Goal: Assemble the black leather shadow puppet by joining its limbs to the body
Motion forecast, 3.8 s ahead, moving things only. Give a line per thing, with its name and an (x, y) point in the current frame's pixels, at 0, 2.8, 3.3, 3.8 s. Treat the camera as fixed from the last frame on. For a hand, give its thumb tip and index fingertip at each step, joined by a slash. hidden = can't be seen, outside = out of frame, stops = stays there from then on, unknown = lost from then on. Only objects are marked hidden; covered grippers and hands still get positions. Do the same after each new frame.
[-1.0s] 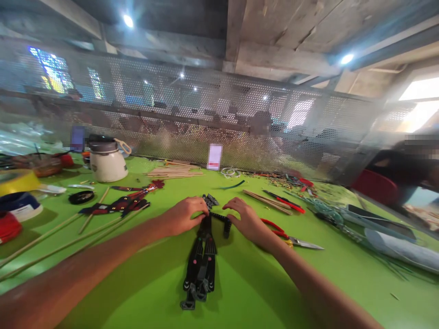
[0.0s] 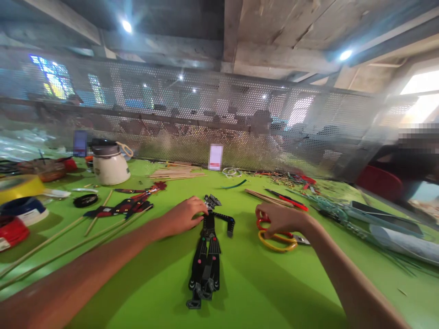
scissors with red and yellow handles: (287, 239) hidden (305, 190) (303, 190)

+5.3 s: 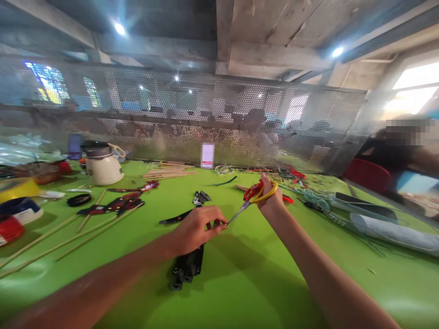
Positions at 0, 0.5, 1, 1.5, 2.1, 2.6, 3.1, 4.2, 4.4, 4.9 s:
small black leather puppet piece: (221, 225) (219, 219) (214, 218) (217, 217) (218, 220) (218, 221) (216, 217) stops
left hand: (225, 225)/(226, 226) (224, 222)/(229, 219) (222, 218)/(226, 213) (223, 221)/(227, 214) (223, 222)/(227, 216) (222, 222)/(226, 221) (218, 217)/(222, 217) (222, 220)/(222, 222) stops
right hand: (262, 169)/(264, 180) (266, 174)/(259, 176) (263, 176)/(258, 177) (260, 178)/(256, 180) (257, 179)/(255, 181) (255, 179)/(252, 181) (257, 179)/(252, 181) stops

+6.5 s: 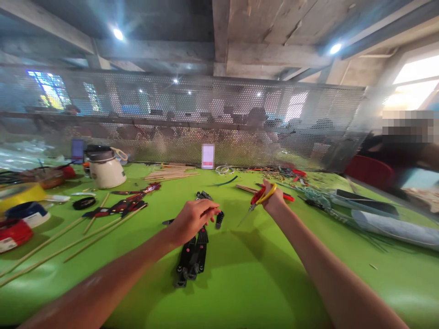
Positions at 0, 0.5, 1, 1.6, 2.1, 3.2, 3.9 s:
scissors with red and yellow handles: (256, 203) (254, 210) (251, 212) stops
small black leather puppet piece: (210, 211) (207, 207) (205, 208) (204, 210) (204, 210) (200, 203) (198, 203)
left hand: (216, 211)/(221, 209) (216, 207)/(217, 210) (217, 210)/(216, 213) (215, 214)/(216, 217) (214, 215)/(215, 220) (212, 205)/(207, 209) (209, 207)/(210, 206)
right hand: (264, 178)/(261, 180) (253, 182)/(251, 183) (247, 186)/(246, 187) (245, 187)/(244, 189) stops

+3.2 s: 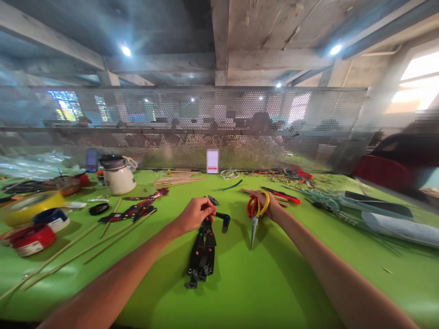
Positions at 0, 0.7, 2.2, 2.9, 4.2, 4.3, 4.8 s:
left hand: (219, 209)/(213, 213) (215, 210)/(216, 210) (214, 207)/(215, 205) (214, 207)/(215, 205) (211, 204)/(211, 202) stops

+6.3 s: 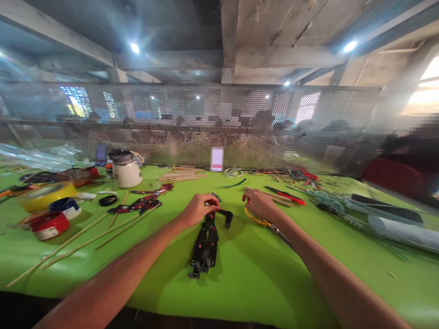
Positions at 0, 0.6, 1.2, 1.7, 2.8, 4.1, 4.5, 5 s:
scissors with red and yellow handles: (272, 226) (264, 215) stops
small black leather puppet piece: (211, 204) (217, 205) stops
right hand: (242, 202)/(244, 199) (229, 209)/(227, 212) (227, 210)/(226, 215) (226, 211)/(223, 215) (227, 214)/(226, 219) (221, 206)/(226, 217) (221, 210)/(224, 216) (222, 211)/(224, 217)

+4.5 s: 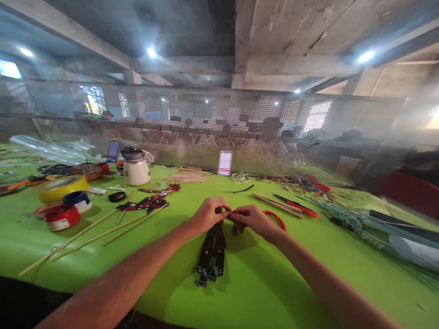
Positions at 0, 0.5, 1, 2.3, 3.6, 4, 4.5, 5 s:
right hand: (230, 216)/(232, 222) (232, 217)/(233, 223) (232, 220)/(232, 223) (233, 212)/(233, 216) (231, 212)/(230, 209) (233, 215)/(233, 213) stops

